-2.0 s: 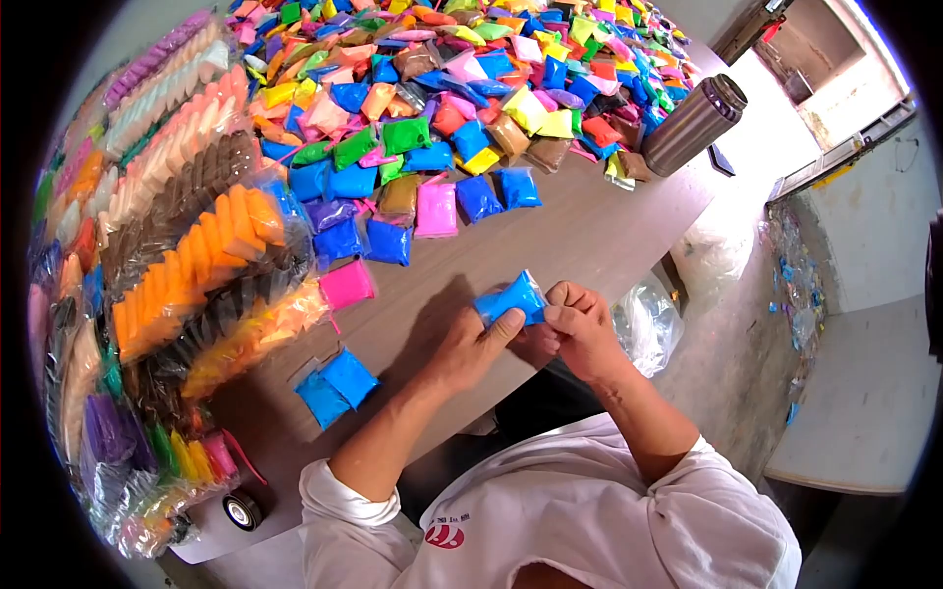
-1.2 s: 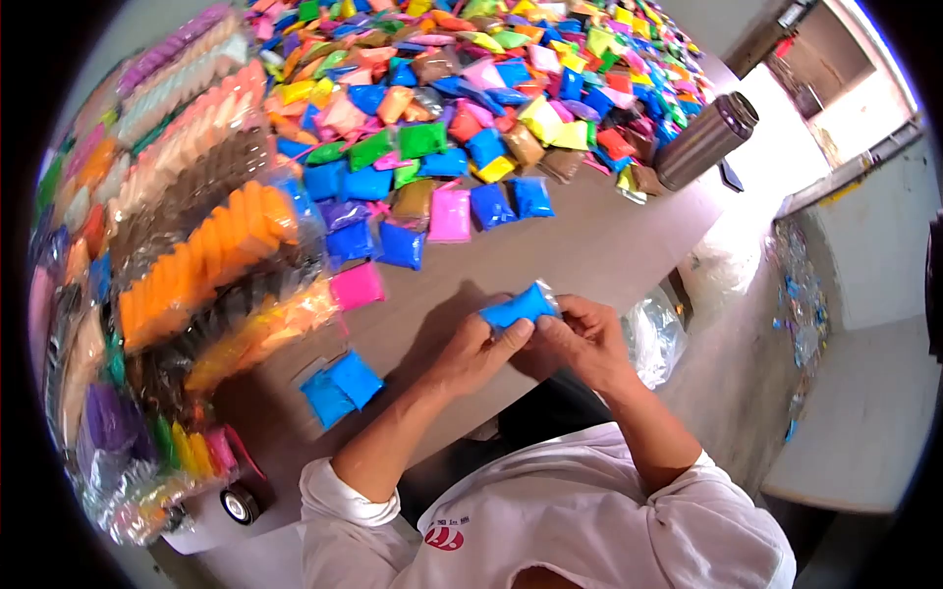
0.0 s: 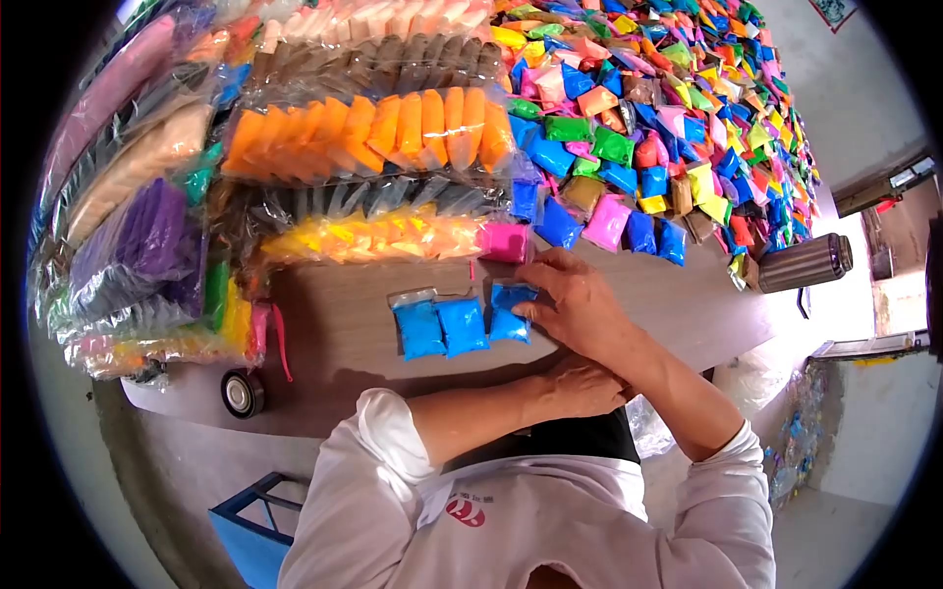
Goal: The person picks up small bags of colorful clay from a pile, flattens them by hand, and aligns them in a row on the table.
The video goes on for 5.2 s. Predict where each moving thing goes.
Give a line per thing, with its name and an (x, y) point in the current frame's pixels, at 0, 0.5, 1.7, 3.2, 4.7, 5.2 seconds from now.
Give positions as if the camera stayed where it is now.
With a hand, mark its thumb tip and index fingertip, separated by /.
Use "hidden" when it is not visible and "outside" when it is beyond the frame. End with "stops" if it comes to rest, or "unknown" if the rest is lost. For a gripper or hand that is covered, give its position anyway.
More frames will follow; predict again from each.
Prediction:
blue clay bag: (511, 311) (502, 317) (508, 315) (733, 256) (659, 353) (651, 320)
left hand: (628, 391)/(635, 372) (628, 389)/(636, 368) (630, 386)/(636, 360) (642, 384)/(637, 378) (649, 378)/(646, 368) (641, 387)/(633, 380)
right hand: (522, 311)/(519, 271) (512, 331)/(499, 307) (514, 299)/(533, 272) (740, 267)/(753, 248) (668, 358)/(657, 352) (658, 317)/(650, 315)

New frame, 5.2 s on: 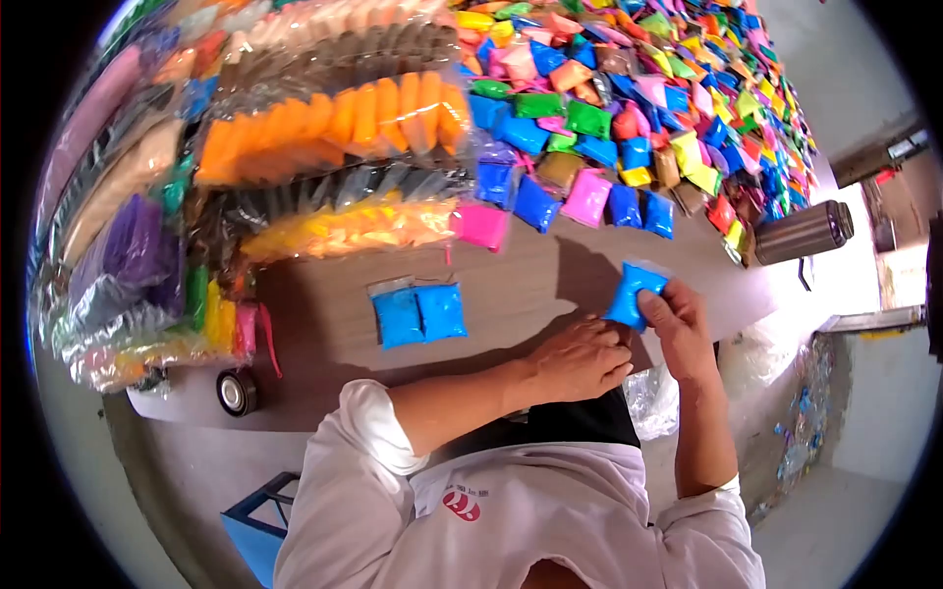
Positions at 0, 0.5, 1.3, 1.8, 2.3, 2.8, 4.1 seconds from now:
blue clay bag: (635, 296) (487, 305) (496, 303) stops
blue clay bag: (635, 153) (635, 153) (635, 153) (635, 153) (637, 151) (672, 179) (637, 336)
right hand: (642, 292)/(634, 291) (495, 303)/(497, 279) (566, 255)/(566, 246) (722, 171)/(722, 167) (637, 160)/(657, 139) (695, 191)/(687, 167) (657, 342)/(651, 330)

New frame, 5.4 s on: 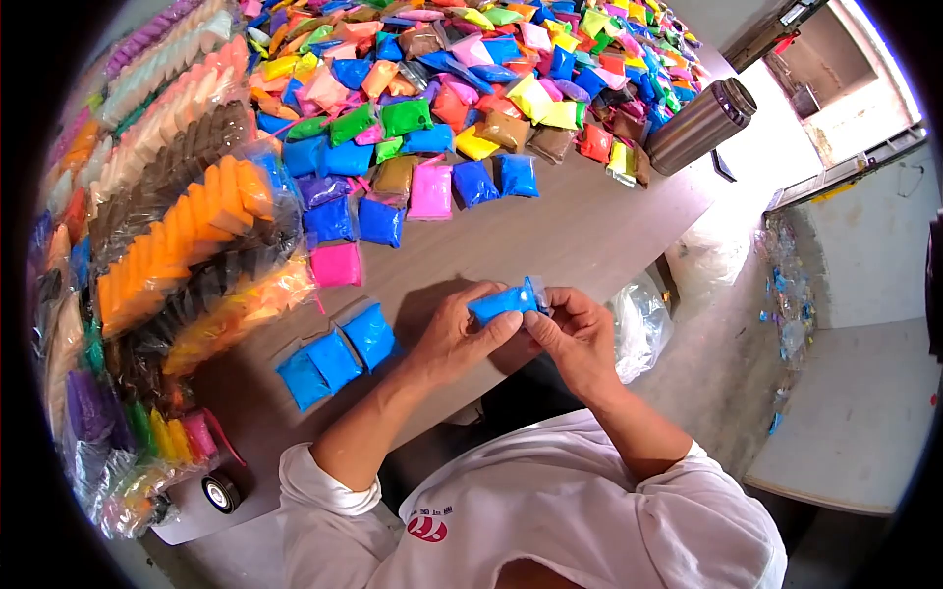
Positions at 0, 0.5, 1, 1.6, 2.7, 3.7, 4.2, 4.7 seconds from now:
left hand: (518, 317)/(512, 307) (520, 318)/(511, 310) (523, 322)/(513, 318) (518, 315)/(515, 317) (513, 306)/(508, 310) (505, 297)/(507, 319) (522, 315)/(514, 313) (530, 334)/(520, 318)
right hand: (531, 315)/(526, 302) (550, 310)/(540, 317) (532, 317)/(533, 323) (543, 299)/(538, 324) (524, 327)/(528, 306) (610, 295)/(590, 309) (650, 294)/(648, 278) (533, 302)/(526, 306)

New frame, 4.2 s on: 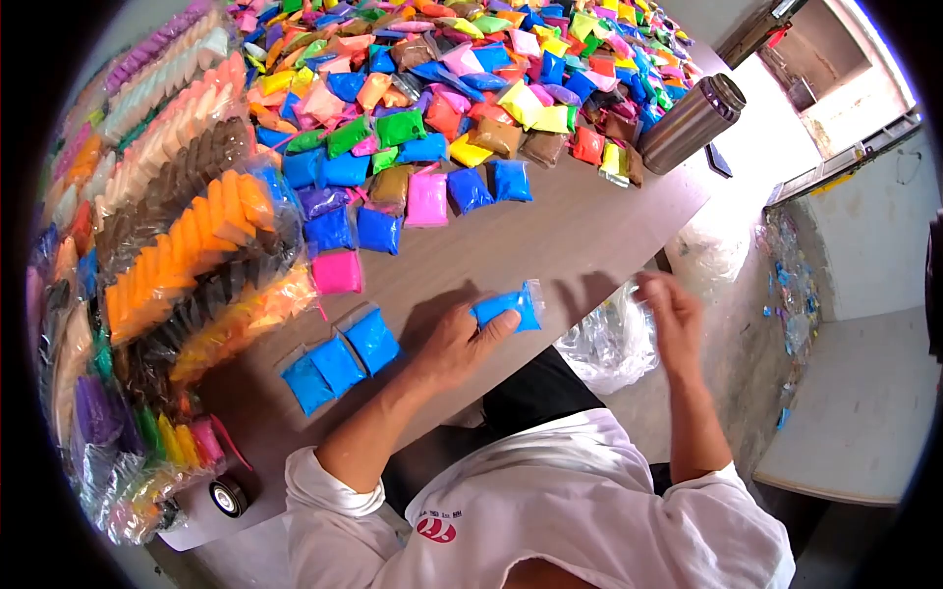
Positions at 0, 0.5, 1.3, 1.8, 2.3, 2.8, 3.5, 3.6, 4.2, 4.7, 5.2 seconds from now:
blue clay bag: (507, 309) (512, 312) (419, 297) (403, 311) (372, 343) (318, 373) (300, 385) stops
blue clay bag: (423, 149) (423, 149) (423, 149) (423, 149) (423, 149) (423, 149) (423, 149) (423, 149) (466, 149) (497, 225) (527, 294)
left hand: (516, 315)/(510, 315) (524, 334)/(516, 320) (534, 359)/(524, 354) (529, 359)/(523, 349) (526, 357)/(526, 334) (528, 355)/(539, 339) (526, 350)/(522, 344) (529, 352)/(518, 348) (518, 331)/(510, 336) (489, 300)/(503, 330) (513, 317)/(510, 332)
right hand: (645, 292)/(643, 276) (527, 303)/(520, 307) (421, 299)/(412, 280) (415, 316)/(406, 279) (374, 344)/(369, 307) (315, 376)/(313, 339) (350, 257)/(357, 249) (398, 190)/(398, 175) (467, 138)/(464, 151) (494, 221)/(485, 216) (528, 345)/(526, 326)

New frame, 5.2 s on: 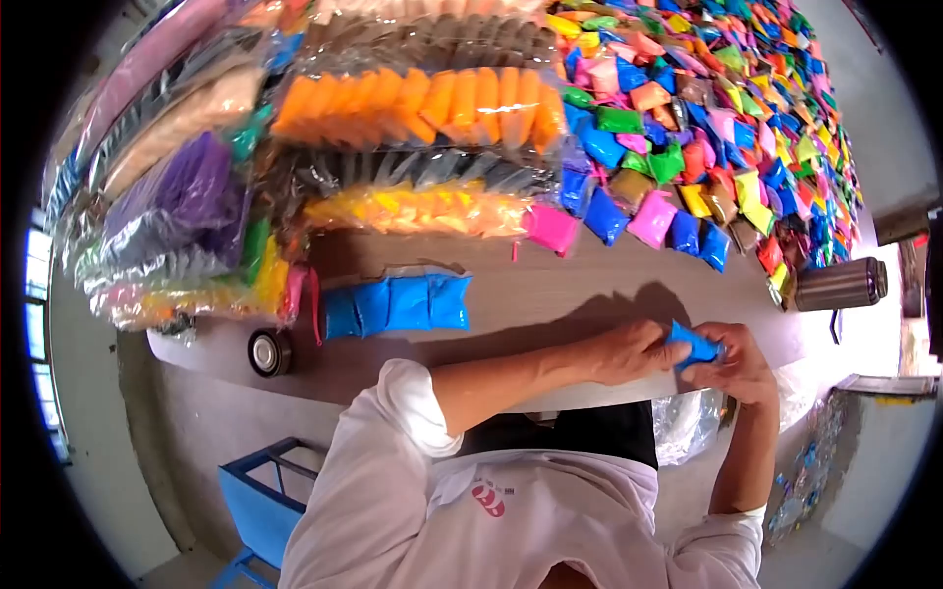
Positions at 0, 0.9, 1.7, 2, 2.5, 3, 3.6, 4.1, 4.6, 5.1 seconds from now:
blue clay bag: (691, 346) (539, 320) (487, 301) stops
blue clay bag: (576, 122) (576, 122) (576, 122) (576, 122) (576, 122) (576, 122) (574, 101) (696, 176) (667, 250) (588, 318)
left hand: (687, 358)/(662, 367) (662, 393)/(660, 385) (661, 396)/(662, 380) (661, 399)/(663, 381) (665, 388)/(659, 381) (668, 388)/(661, 381) (668, 389)/(661, 381) (670, 385)/(666, 381) (668, 384)/(655, 376) (664, 391)/(659, 383)
right hand: (674, 386)/(678, 370) (543, 310)/(538, 295) (495, 319)/(496, 303) (502, 317)/(502, 306) (630, 183)/(629, 171) (618, 139)/(618, 119) (573, 123)/(587, 99) (685, 189)/(679, 165) (675, 243)/(666, 226) (594, 314)/(588, 292)

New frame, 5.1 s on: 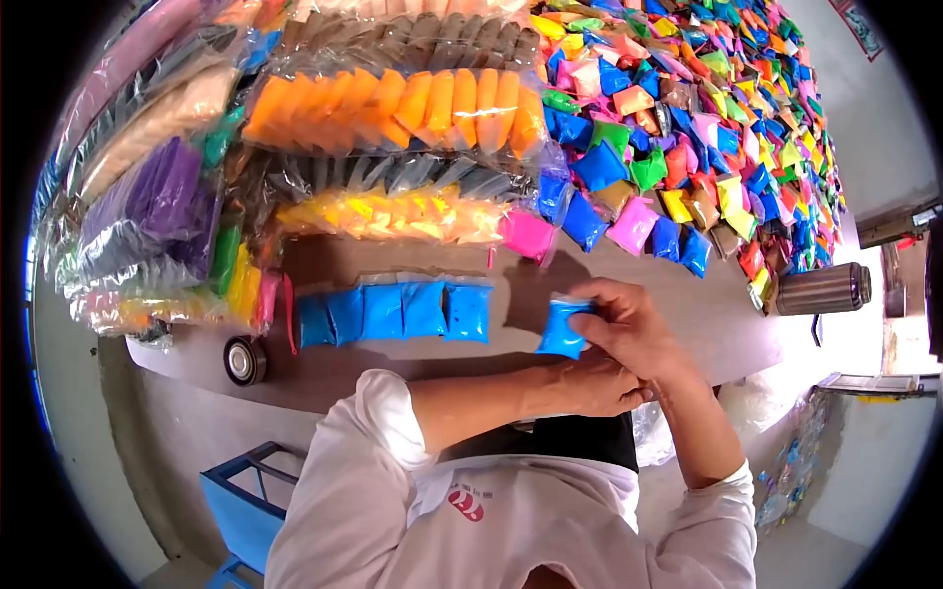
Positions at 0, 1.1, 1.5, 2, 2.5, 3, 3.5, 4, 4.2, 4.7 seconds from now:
blue clay bag: (566, 327) (510, 313) stops
blue clay bag: (554, 122) (554, 122) (554, 122) (554, 122) (545, 104) (687, 232) (674, 340) (670, 350) (693, 313) (559, 310)
left hand: (644, 399)/(638, 390) (635, 397)/(646, 376) (647, 394)/(650, 378) (647, 395)/(640, 386) (646, 395)/(639, 388) (652, 334)/(652, 347) (659, 364)/(653, 365) (656, 374)/(658, 361) (650, 392)/(639, 385) (630, 405)/(632, 394)
right hand: (572, 323)/(566, 301) (519, 320)/(513, 289) (570, 274)/(569, 258) (592, 133)/(587, 118) (564, 111)/(558, 100) (704, 230)/(696, 235) (678, 348)/(670, 339) (673, 352)/(663, 352) (695, 314)/(692, 306) (565, 316)/(564, 291)

